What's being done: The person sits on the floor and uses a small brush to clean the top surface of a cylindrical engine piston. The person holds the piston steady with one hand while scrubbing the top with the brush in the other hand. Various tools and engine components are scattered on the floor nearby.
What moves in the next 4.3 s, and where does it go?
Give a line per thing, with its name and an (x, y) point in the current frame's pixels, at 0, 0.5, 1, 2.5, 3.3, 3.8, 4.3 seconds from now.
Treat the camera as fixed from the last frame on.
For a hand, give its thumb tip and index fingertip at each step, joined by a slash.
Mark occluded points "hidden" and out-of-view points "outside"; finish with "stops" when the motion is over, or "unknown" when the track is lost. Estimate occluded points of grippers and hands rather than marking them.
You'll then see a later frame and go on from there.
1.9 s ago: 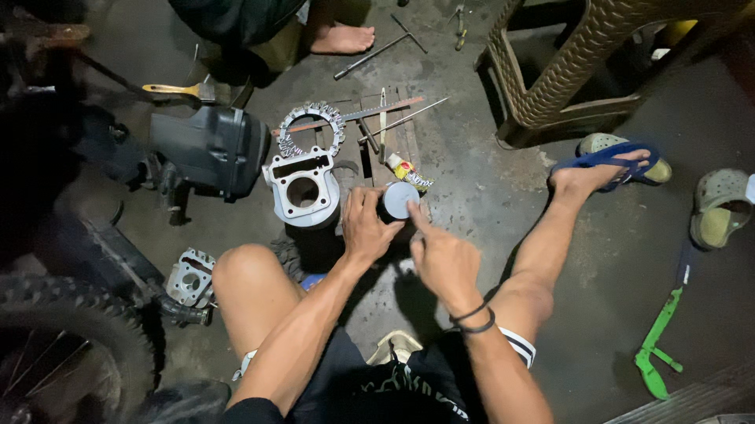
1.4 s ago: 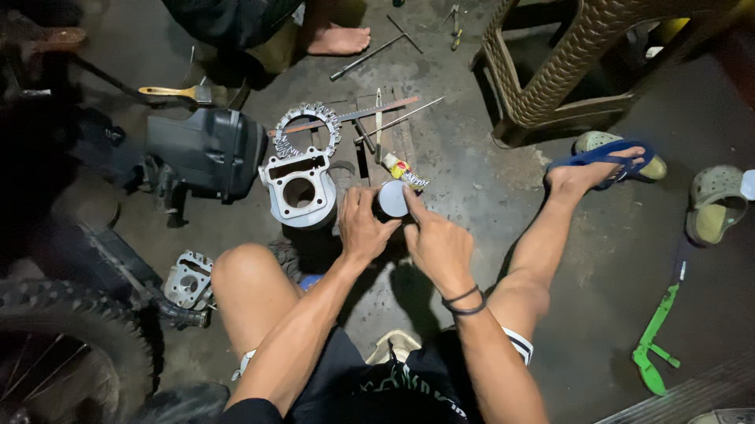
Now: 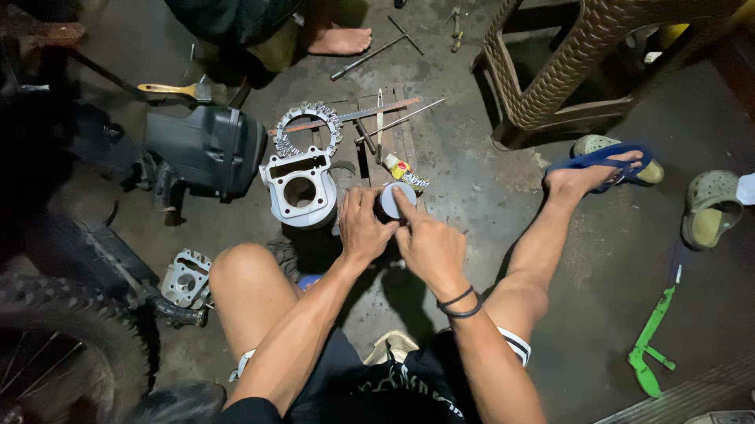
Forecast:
right hand: (407, 230)/(394, 192) (404, 233)/(392, 198) (414, 246)/(399, 209) (421, 227)/(410, 199) (412, 242)/(397, 208) (411, 241)/(396, 207) (413, 249)/(394, 210)

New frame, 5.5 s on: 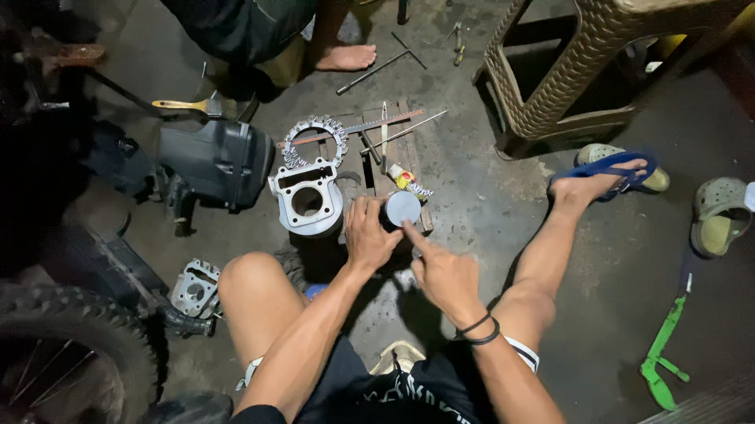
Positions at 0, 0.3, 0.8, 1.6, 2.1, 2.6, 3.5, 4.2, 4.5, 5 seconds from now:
right hand: (422, 259)/(406, 221) (421, 261)/(405, 223) (423, 256)/(410, 216) (410, 249)/(399, 209) (415, 255)/(401, 218) (424, 247)/(415, 211) (422, 240)/(410, 203) (415, 249)/(398, 217) (414, 248)/(399, 211) (425, 243)/(414, 212)

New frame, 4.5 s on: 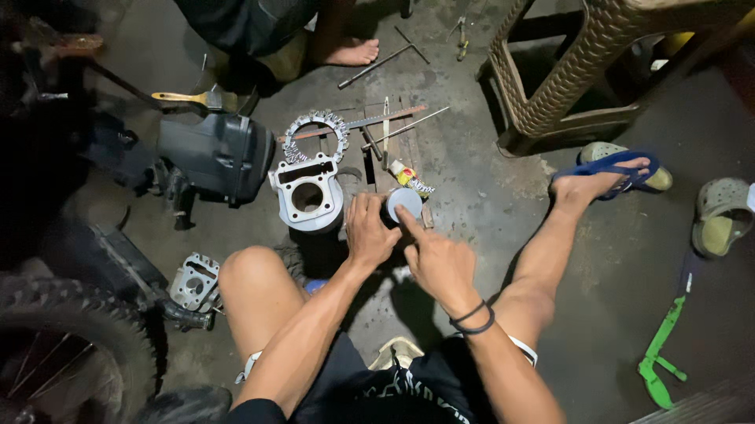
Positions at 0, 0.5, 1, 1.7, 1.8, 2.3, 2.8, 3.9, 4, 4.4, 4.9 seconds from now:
left hand: (398, 226)/(385, 205) (402, 230)/(385, 205) (405, 228)/(386, 204) (406, 224)/(389, 194) (406, 223)/(388, 195) (400, 222)/(392, 191) stops
right hand: (415, 246)/(399, 208) (426, 241)/(415, 210) (417, 237)/(406, 198) (423, 239)/(411, 200) (418, 241)/(405, 201) (412, 240)/(403, 204) (412, 246)/(397, 208) (420, 230)/(410, 191) (413, 235)/(401, 203) (414, 236)/(401, 207) (418, 250)/(400, 215)

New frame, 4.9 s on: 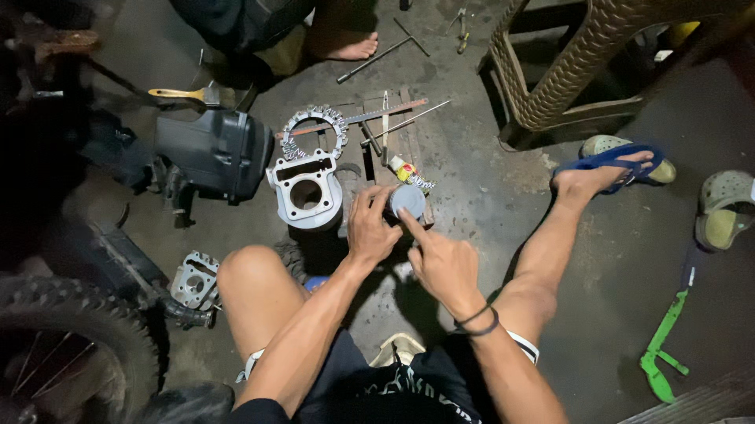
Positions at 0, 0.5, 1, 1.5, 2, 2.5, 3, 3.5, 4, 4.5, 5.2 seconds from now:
right hand: (419, 247)/(401, 211) (421, 252)/(404, 217) (434, 246)/(423, 212) (431, 244)/(420, 205) (422, 245)/(411, 212) (418, 257)/(406, 217) (431, 247)/(419, 209) (427, 233)/(418, 197) (420, 247)/(409, 212) (436, 246)/(426, 208) (429, 246)/(421, 214)

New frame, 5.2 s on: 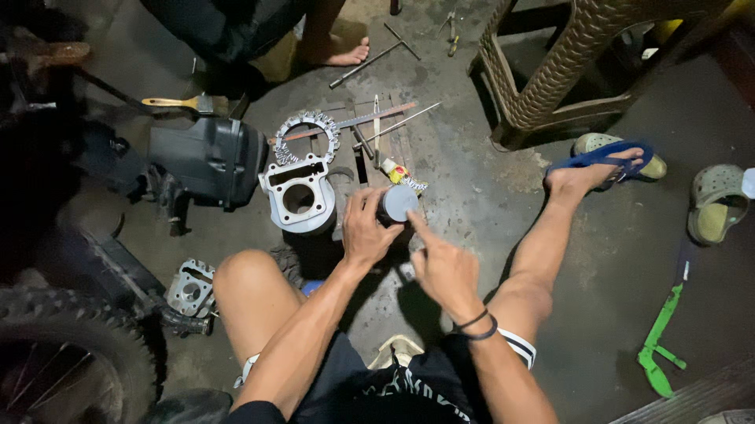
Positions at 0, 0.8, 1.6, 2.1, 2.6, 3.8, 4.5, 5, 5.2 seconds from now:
right hand: (422, 247)/(414, 216) (415, 249)/(404, 214) (425, 238)/(412, 214) (413, 238)/(404, 204) (405, 247)/(389, 210) (423, 233)/(409, 197) (423, 248)/(408, 215) (432, 237)/(421, 207) (420, 236)/(410, 206)

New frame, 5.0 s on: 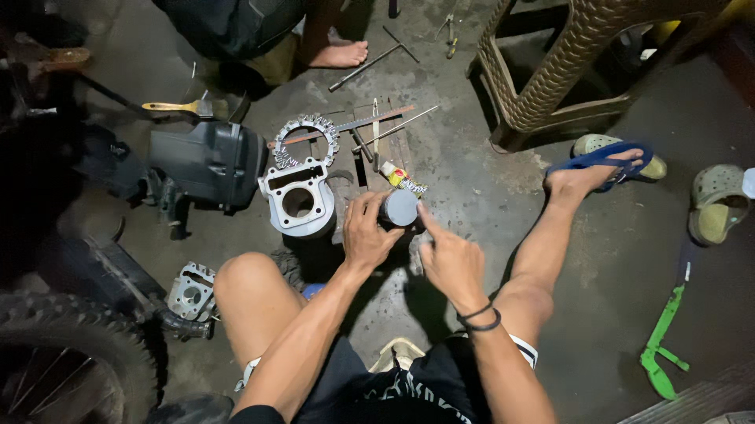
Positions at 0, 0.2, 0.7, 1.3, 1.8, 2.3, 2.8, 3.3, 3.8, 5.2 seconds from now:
right hand: (432, 240)/(421, 209) (420, 239)/(410, 209) (424, 253)/(409, 216) (429, 231)/(417, 195) (430, 244)/(417, 209) (427, 238)/(413, 203) (426, 236)/(413, 203) (422, 249)/(409, 219) (421, 245)/(412, 215) (419, 243)/(420, 200)

